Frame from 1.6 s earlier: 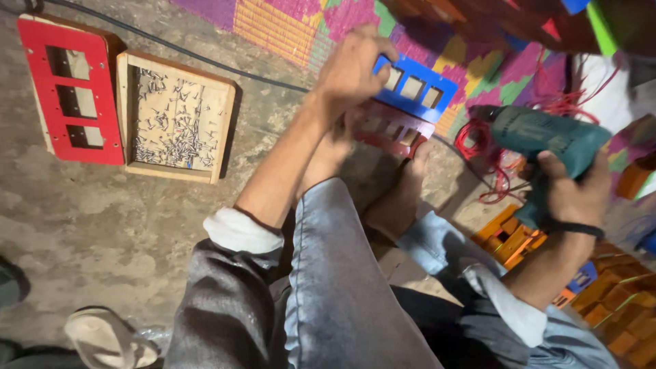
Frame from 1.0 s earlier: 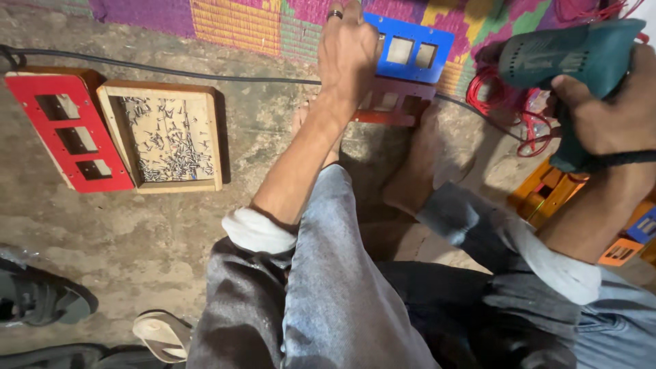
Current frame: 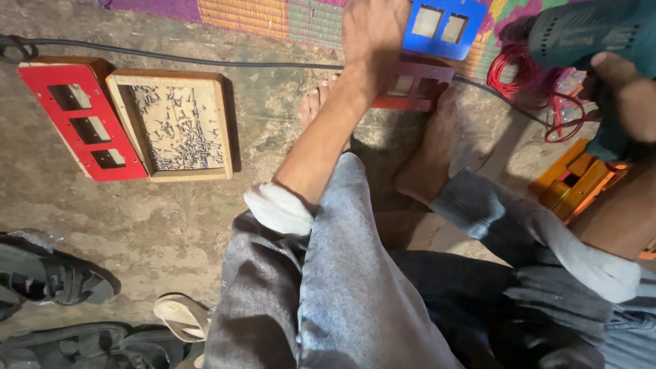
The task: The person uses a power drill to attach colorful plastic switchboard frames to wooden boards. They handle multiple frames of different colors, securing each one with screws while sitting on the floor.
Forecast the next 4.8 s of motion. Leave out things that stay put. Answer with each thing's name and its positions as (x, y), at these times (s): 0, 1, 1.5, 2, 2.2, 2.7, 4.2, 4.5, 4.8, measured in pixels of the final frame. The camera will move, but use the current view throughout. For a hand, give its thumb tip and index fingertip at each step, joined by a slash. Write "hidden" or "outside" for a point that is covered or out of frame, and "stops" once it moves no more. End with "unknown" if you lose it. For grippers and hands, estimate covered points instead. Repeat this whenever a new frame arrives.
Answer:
teal power drill: (600, 36) (583, 50) (584, 51) (585, 55) (565, 42) (583, 38) (643, 56) (639, 42) (630, 42)
blue three-slot switchboard: (430, 24) hidden hidden (442, 31) (435, 19) (435, 19) (431, 17) (418, 10) (413, 14)
maroon three-slot switchboard: (410, 87) (410, 87) (410, 87) (410, 87) (410, 87) (410, 87) (421, 89) (394, 73) (395, 72)
right hand: (595, 54)/(578, 67) (598, 65)/(582, 73) (578, 61)/(568, 74) (593, 67)/(583, 74) (583, 60)/(558, 71) (385, 65)/(355, 60) (552, 76)/(615, 47) (564, 72)/(611, 38) (573, 72)/(633, 42)

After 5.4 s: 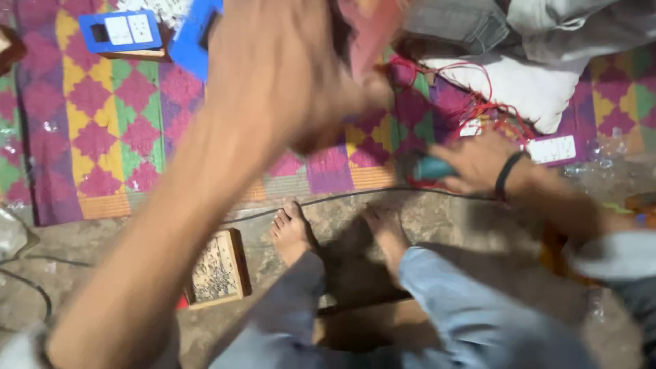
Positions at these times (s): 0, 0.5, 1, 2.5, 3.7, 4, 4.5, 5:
teal power drill: (428, 168) (476, 237) (468, 232) (433, 222) (395, 145) (388, 132) (381, 140) (374, 146)
blue three-slot switchboard: outside outside outside (344, 168) (324, 162) (324, 166) (315, 168) (315, 171)
orange three-slot switchboard: outside outside outside (349, 199) (344, 194) (340, 201) stops
left hand: (357, 79)/(325, 15) (407, 235)/(378, 233) (384, 217)/(369, 203) (303, 225)/(314, 201) (341, 205)/(349, 174) (337, 211)/(345, 179) (353, 167)/(349, 154) (350, 161)/(350, 153)
right hand: (451, 174)/(438, 140) (469, 262)/(487, 243) outside (370, 247)/(368, 230) (407, 168)/(397, 152) (395, 146)/(390, 132) (390, 156)/(385, 128) (387, 162)/(377, 133)

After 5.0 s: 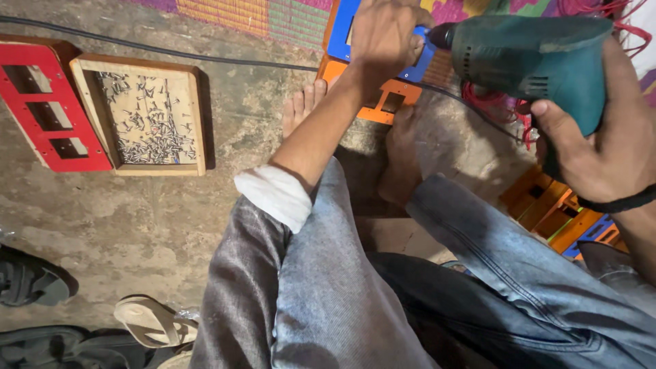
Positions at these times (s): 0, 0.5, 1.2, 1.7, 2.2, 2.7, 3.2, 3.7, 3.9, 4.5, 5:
teal power drill: (533, 62) (493, 62) (462, 41) (436, 30) (507, 81) (490, 103) (492, 104) (473, 113) (495, 106) (510, 111) (491, 117)
blue three-slot switchboard: (381, 41) (373, 41) (376, 50) (358, 45) (365, 39) (384, 40) (379, 40) stops
left hand: (422, 39)/(429, 24) (415, 42)/(416, 6) (380, 37)/(380, 7) (382, 30)/(377, 9) (406, 19)/(407, 9) (393, 10)/(399, 16) (387, 57)/(403, 56) (390, 66)/(397, 68) (391, 68)/(392, 69) (408, 54)/(407, 48) (397, 69)/(408, 59)
right hand: (541, 104)/(574, 48) (499, 113)/(509, 83) (462, 90)/(503, 16) (399, 119)/(401, 90) (510, 128)/(538, 69) (504, 147)/(538, 81) (505, 149)/(537, 81) (490, 154)/(520, 86) (505, 146)/(538, 84) (521, 150)/(543, 94) (503, 152)/(520, 99)

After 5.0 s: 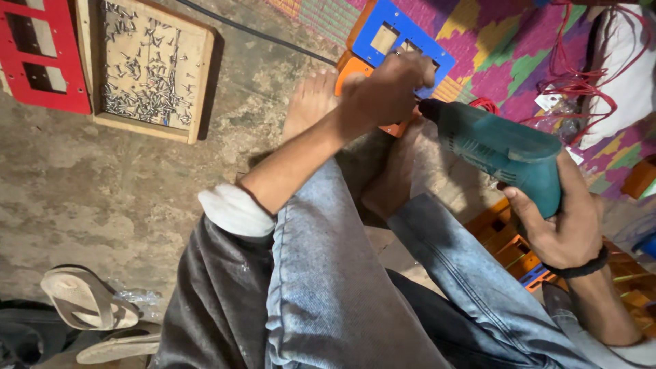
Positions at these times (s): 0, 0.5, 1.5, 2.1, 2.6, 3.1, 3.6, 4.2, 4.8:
teal power drill: (502, 152) (496, 166) (435, 211) (426, 208) (438, 212) (467, 228) (485, 231) (448, 213) (405, 186)
left hand: (414, 88)/(428, 81) (412, 95)/(408, 93) (419, 99)/(418, 85) (404, 109)/(394, 107) (389, 125)/(391, 124) (405, 126)/(404, 119) (403, 131)/(403, 119) (352, 105)/(350, 103) (342, 107)/(348, 87)
right hand: (509, 187)/(535, 140) (498, 205)/(541, 159) (424, 246)/(451, 224) (414, 241)/(442, 224) (427, 245)/(458, 225) (454, 265)/(483, 250) (474, 266)/(503, 249) (439, 252)/(464, 230) (397, 225)/(437, 195)

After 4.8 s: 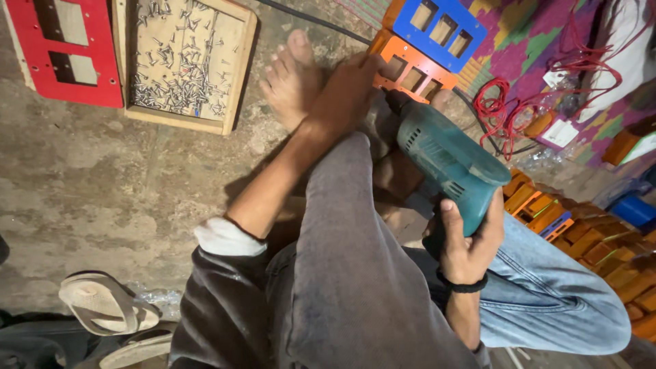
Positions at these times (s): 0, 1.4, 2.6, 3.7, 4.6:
teal power drill: (453, 164) (492, 117) (512, 98) (511, 92) (531, 78)
blue three-slot switchboard: (442, 29) (442, 29) (442, 29) (442, 29) (458, 10)
orange three-slot switchboard: (412, 75) (396, 71) (406, 73) (401, 68) (414, 73)
left hand: (374, 89)/(383, 69) (394, 34)/(391, 21) (408, 57)/(404, 45) (396, 22)/(392, 13) (417, 11)/outside
right hand: (447, 201)/(486, 170) (486, 154)/(514, 123) (510, 135)/(535, 103) (508, 132)/(535, 101) (534, 124)/(557, 91)

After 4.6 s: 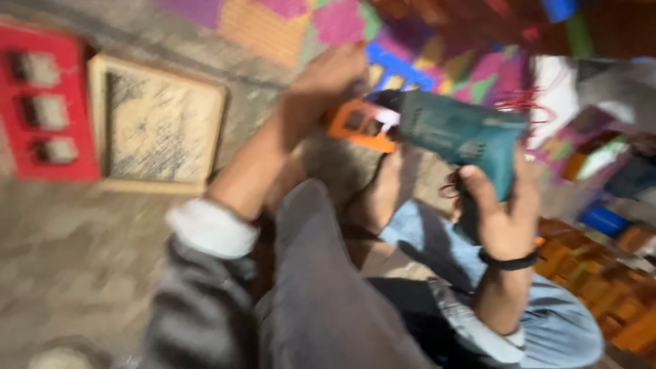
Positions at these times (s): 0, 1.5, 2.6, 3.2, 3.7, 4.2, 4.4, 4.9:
teal power drill: (461, 131) (473, 102) (473, 116) (464, 116) (463, 118) (470, 118) (482, 113) (500, 148)
blue three-slot switchboard: (398, 74) (385, 85) (388, 81) (381, 81) (382, 81) (386, 81) (387, 81) (395, 85)
left hand: (365, 74)/(364, 64) (382, 60)/(381, 43) (381, 66)/(380, 49) (380, 63)/(379, 47) (380, 62)/(377, 52) unknown
right hand: (469, 170)/(485, 140) (476, 139)/(493, 114) (477, 151)/(490, 129) (463, 154)/(483, 131) (462, 155)/(480, 135) (469, 151)/(492, 129) (484, 145)/(494, 127) (506, 171)/(518, 159)

